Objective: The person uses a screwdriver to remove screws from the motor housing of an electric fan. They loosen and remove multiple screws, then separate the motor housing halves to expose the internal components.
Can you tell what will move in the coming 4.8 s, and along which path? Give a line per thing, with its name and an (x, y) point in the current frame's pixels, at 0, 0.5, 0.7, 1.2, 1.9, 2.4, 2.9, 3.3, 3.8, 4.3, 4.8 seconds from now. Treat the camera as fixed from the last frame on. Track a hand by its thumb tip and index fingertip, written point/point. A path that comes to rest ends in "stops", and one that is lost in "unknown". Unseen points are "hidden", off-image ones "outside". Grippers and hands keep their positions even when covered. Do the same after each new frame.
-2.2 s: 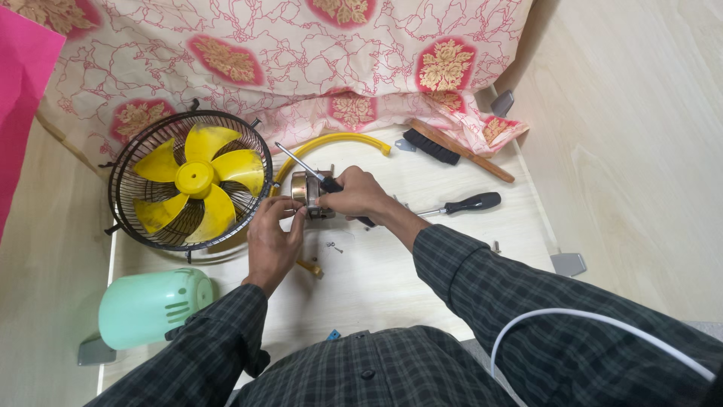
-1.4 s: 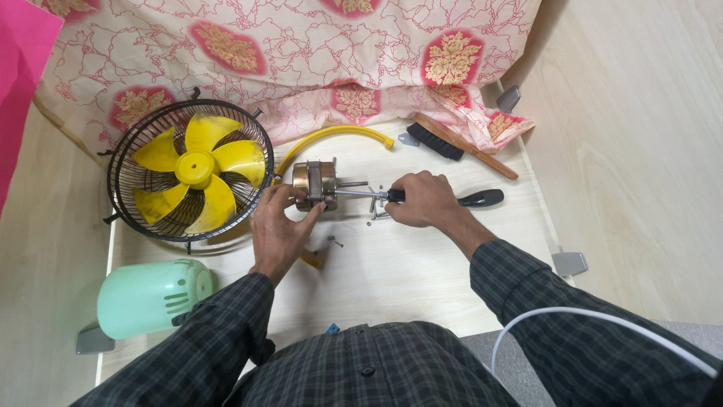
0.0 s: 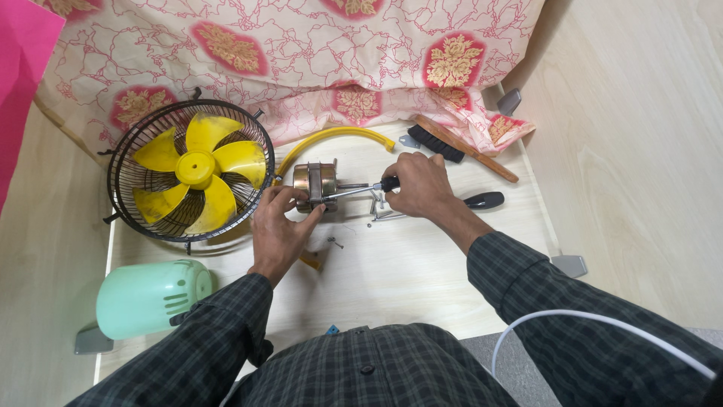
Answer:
black-handled Phillips screwdriver: (380, 185) (382, 190) (382, 192) (382, 203) (383, 201) (382, 200) (356, 170) (333, 170) stops
left hand: (320, 212)/(305, 201) (321, 212)/(298, 178) (321, 212)/(298, 179) (321, 214)/(299, 180) (322, 213)/(299, 181) (322, 213)/(299, 180) (323, 208)/(296, 179) (318, 212)/(296, 193) (306, 206)/(303, 205) stops
right hand: (394, 196)/(389, 187) (399, 193)/(392, 180) (394, 203)/(387, 190) (388, 218)/(384, 204) (390, 218)/(397, 200) (388, 217)/(395, 205) (341, 189)/(351, 198) (308, 193)/(328, 194) stops

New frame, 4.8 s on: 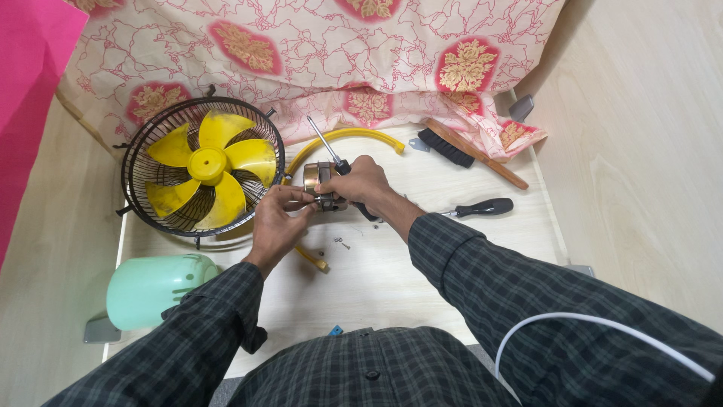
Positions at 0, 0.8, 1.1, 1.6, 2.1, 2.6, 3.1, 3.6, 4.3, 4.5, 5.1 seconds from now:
black-handled Phillips screwdriver: (340, 166) (339, 167) (335, 168) (337, 167) (338, 166) (336, 170) (357, 171) (414, 183) (426, 183) (414, 187) (423, 176)
left hand: (317, 208)/(312, 204) (313, 202)/(312, 189) (314, 206)/(315, 196) (317, 213)/(321, 200) (312, 206)/(313, 194) (315, 213)/(317, 205) (312, 205)/(309, 196) (337, 213)/(312, 166) (326, 209)/(314, 167) (340, 203)/(316, 171) (352, 213)/(304, 175)
right hand: (318, 190)/(337, 190) (320, 189)/(337, 193) (323, 190)/(342, 191) (328, 182)/(338, 193) (327, 181)/(333, 191) (327, 187)/(336, 196) (336, 186)/(345, 199) (392, 190)/(389, 193) (409, 203)/(411, 202) (403, 208)/(406, 205) (414, 184)/(420, 185)

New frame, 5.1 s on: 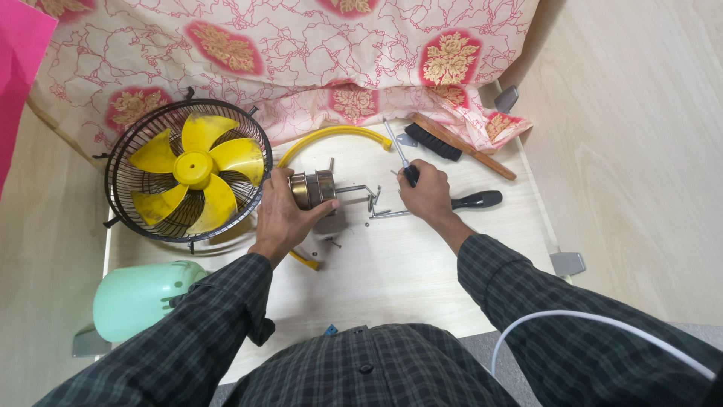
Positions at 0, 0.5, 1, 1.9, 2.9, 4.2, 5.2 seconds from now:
black-handled Phillips screwdriver: (408, 168) (389, 145) (367, 152) (346, 160) (340, 172) (356, 165) (343, 170)
metal fan motor: (314, 190) (315, 192) (313, 193) (317, 198) (318, 202) (326, 201) (325, 197)
long silver screw: (394, 172) (360, 152) (341, 164) (325, 175) hidden hidden (321, 174)
left hand: (339, 208)/(290, 172) (312, 191)/(290, 181) (278, 190)/(288, 174) (307, 197)/(297, 174) (311, 195)/(316, 176) (326, 248)/(330, 243) (309, 177)/(307, 180)
right hand: (400, 177)/(405, 178) (364, 160)/(367, 160) (348, 170)/(348, 168) (335, 178)/(333, 175) (319, 198)/(333, 184) (327, 184)/(340, 176) (328, 185)/(336, 174)

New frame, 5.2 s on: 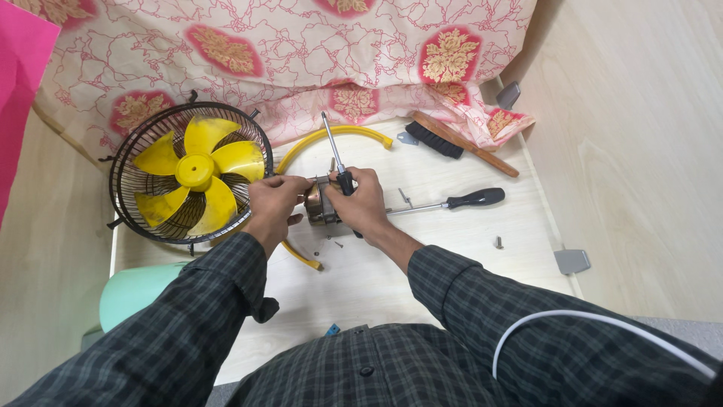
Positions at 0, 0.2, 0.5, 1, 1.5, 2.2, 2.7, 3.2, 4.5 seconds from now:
black-handled Phillips screwdriver: (342, 173) (344, 172) (344, 173) (340, 171) (341, 174) (345, 173) (344, 173) (340, 171) (371, 166)
right hand: (328, 188)/(336, 177) (328, 187)/(338, 177) (326, 189)/(337, 179) (322, 187)/(336, 179) (321, 188)/(334, 180) (325, 190)/(336, 184) (322, 191)/(333, 185) (320, 191)/(335, 180) (364, 177)/(359, 168)

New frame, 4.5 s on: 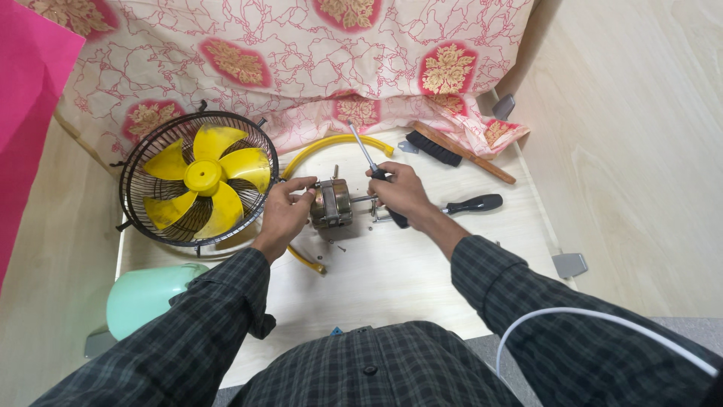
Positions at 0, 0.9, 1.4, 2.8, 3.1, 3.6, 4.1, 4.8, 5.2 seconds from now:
black-handled Phillips screwdriver: (376, 172) (393, 179) (392, 177) (392, 185) (391, 183) (391, 187) (358, 174) (342, 184) (343, 184)
right hand: (369, 182)/(364, 174) (403, 188)/(386, 179) (404, 190)/(386, 179) (404, 198)/(398, 176) (401, 195)/(395, 180) (402, 200)/(402, 190) (333, 190)/(341, 185) (327, 197)/(329, 187) (329, 200)/(331, 188)

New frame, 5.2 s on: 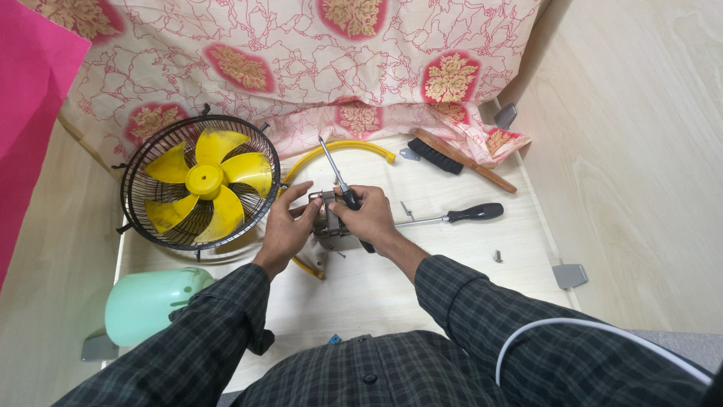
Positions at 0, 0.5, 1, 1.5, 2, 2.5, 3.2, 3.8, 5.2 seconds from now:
black-handled Phillips screwdriver: (346, 191) (352, 193) (398, 194) (395, 194) (396, 195) (395, 194) (393, 186) (393, 192) (358, 184)
right hand: (332, 207)/(334, 195) (335, 207)/(336, 196) (412, 206)/(394, 194) (411, 206)/(390, 195) (411, 206)/(390, 196) (408, 205)/(390, 194) (407, 199)/(389, 184) (412, 199)/(402, 187) (332, 205)/(341, 201)

